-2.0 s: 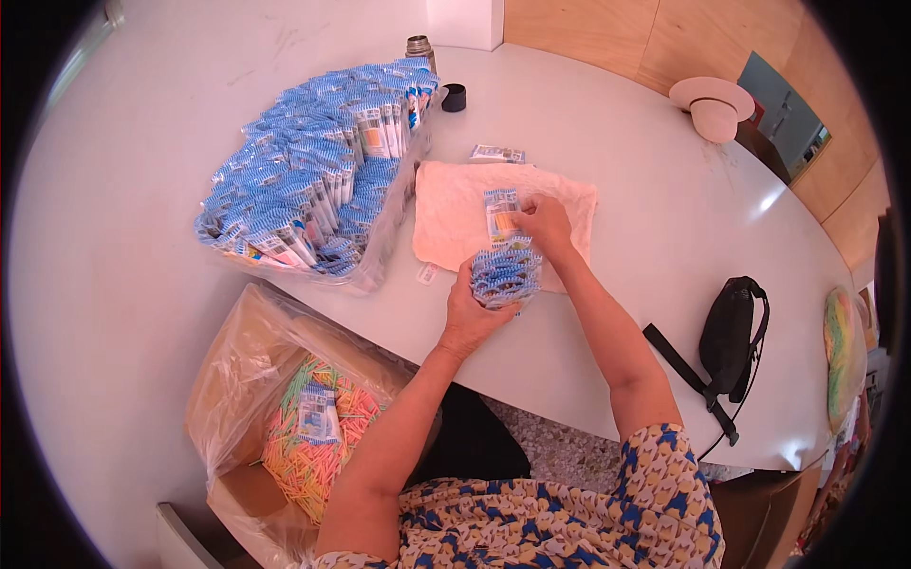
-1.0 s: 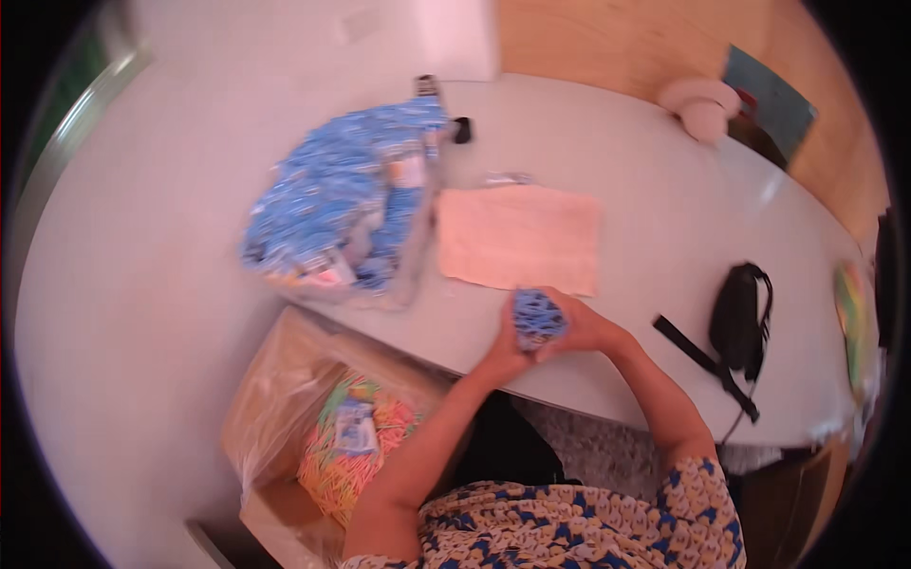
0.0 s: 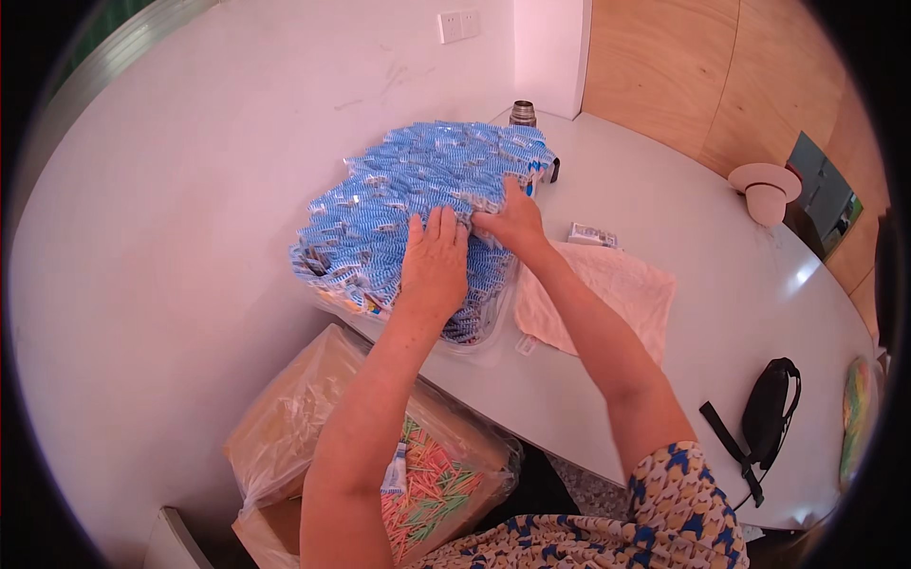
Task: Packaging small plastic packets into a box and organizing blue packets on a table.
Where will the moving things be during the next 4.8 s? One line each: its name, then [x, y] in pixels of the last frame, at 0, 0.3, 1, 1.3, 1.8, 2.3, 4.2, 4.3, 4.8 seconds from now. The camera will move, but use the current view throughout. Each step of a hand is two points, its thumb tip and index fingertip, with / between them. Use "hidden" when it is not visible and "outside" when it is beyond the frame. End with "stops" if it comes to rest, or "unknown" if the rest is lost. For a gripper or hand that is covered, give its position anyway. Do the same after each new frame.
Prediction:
small pile of blue and white packets: [394, 469] [394, 469] [394, 469] [394, 469] [394, 469] [394, 469] [383, 451] stops
left hand: [456, 257]/[457, 223] [457, 262]/[460, 225] [411, 474]/[411, 444] [365, 483]/[351, 462] [343, 473]/[337, 467] [329, 462]/[323, 457] [397, 468]/[368, 439] stops
right hand: [478, 214]/[500, 192] [482, 230]/[496, 203] [486, 220]/[499, 170] [496, 347]/[490, 324] [450, 482]/[465, 477] [448, 469]/[459, 466] [462, 477]/[473, 476] [459, 478]/[472, 477] [459, 479]/[464, 476]

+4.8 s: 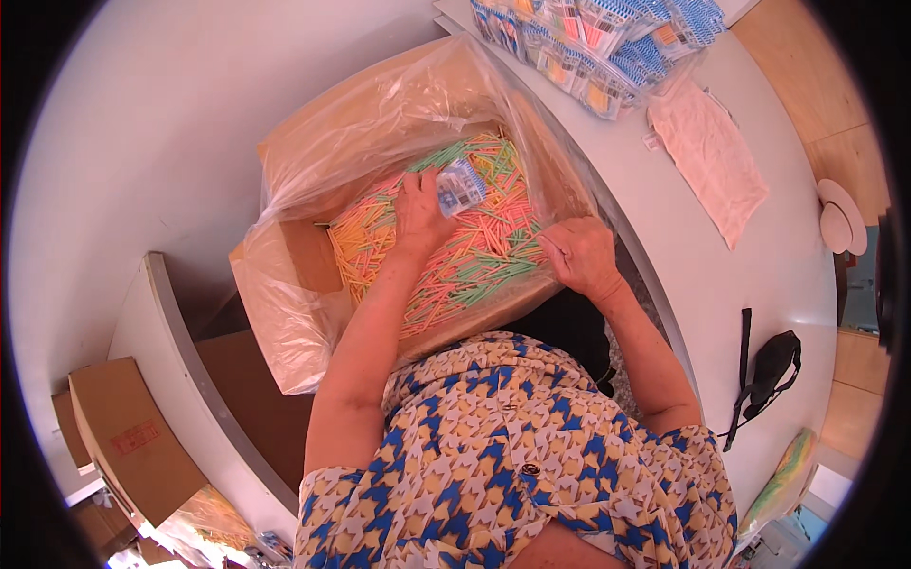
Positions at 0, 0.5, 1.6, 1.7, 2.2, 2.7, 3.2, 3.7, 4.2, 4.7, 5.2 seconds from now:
small pile of blue and white packets: [458, 188] [487, 160] [469, 166] stops
flat blue and white packet: hidden hidden [351, 161] [337, 169] [374, 166] [413, 244] [461, 273] stops
small bunch of colored plastic sticks: hidden hidden hidden hidden hidden hidden [417, 194] [328, 198] [335, 193] [404, 194] [408, 186]
left hand: [451, 212]/[437, 170] [480, 194]/[463, 141] [343, 163]/[359, 157] [327, 172]/[342, 164] [356, 172]/[362, 178] [402, 226]/[405, 225] [437, 189]/[459, 205] [327, 183]/[348, 190] [341, 175]/[359, 181] [407, 181]/[426, 199] [410, 175]/[434, 199]
right hand: [545, 242]/[550, 241] [548, 241]/[553, 240] [442, 235]/[444, 235] [439, 231]/[440, 231] [447, 237]/[444, 228] [445, 226]/[446, 224] [426, 214]/[424, 225] [424, 228]/[430, 220] [435, 220]/[447, 219] [420, 200]/[431, 210] [421, 207]/[436, 206]

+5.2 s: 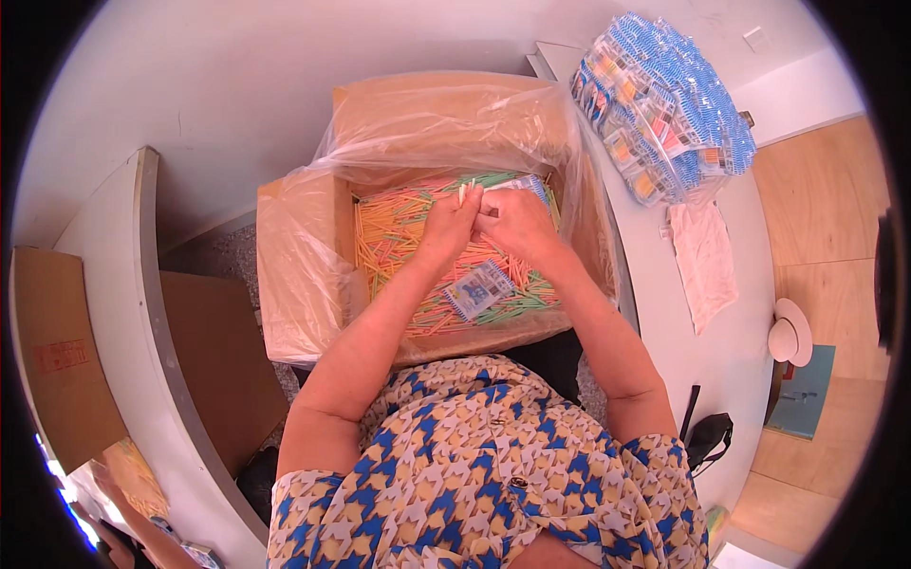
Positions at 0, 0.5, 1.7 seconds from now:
small bunch of colored plastic sticks: [467, 195] [455, 202] [499, 225]
left hand: [473, 185]/[482, 215] [447, 171]/[470, 201] [516, 267]/[516, 239]
right hand: [476, 218]/[486, 222] [464, 242]/[479, 247] [492, 216]/[509, 222]

